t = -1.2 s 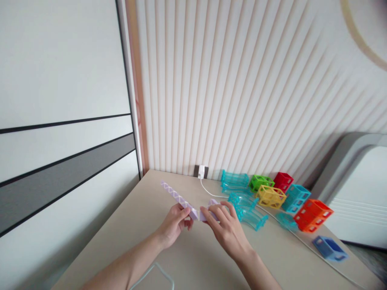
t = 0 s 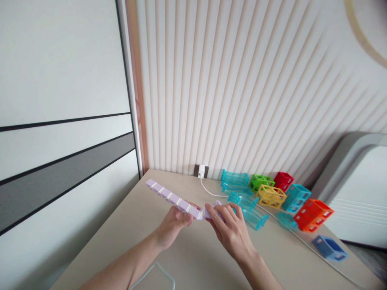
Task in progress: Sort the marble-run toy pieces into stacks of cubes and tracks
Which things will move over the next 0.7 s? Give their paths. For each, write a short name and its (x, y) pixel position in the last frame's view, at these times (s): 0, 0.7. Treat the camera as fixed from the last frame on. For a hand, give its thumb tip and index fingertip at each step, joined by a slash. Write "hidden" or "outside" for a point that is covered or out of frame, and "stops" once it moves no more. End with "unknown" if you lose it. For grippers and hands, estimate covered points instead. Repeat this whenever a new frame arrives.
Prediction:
left hand: (192, 216)/(197, 210) (187, 209)/(192, 218)
right hand: (211, 215)/(205, 205) (208, 222)/(201, 213)

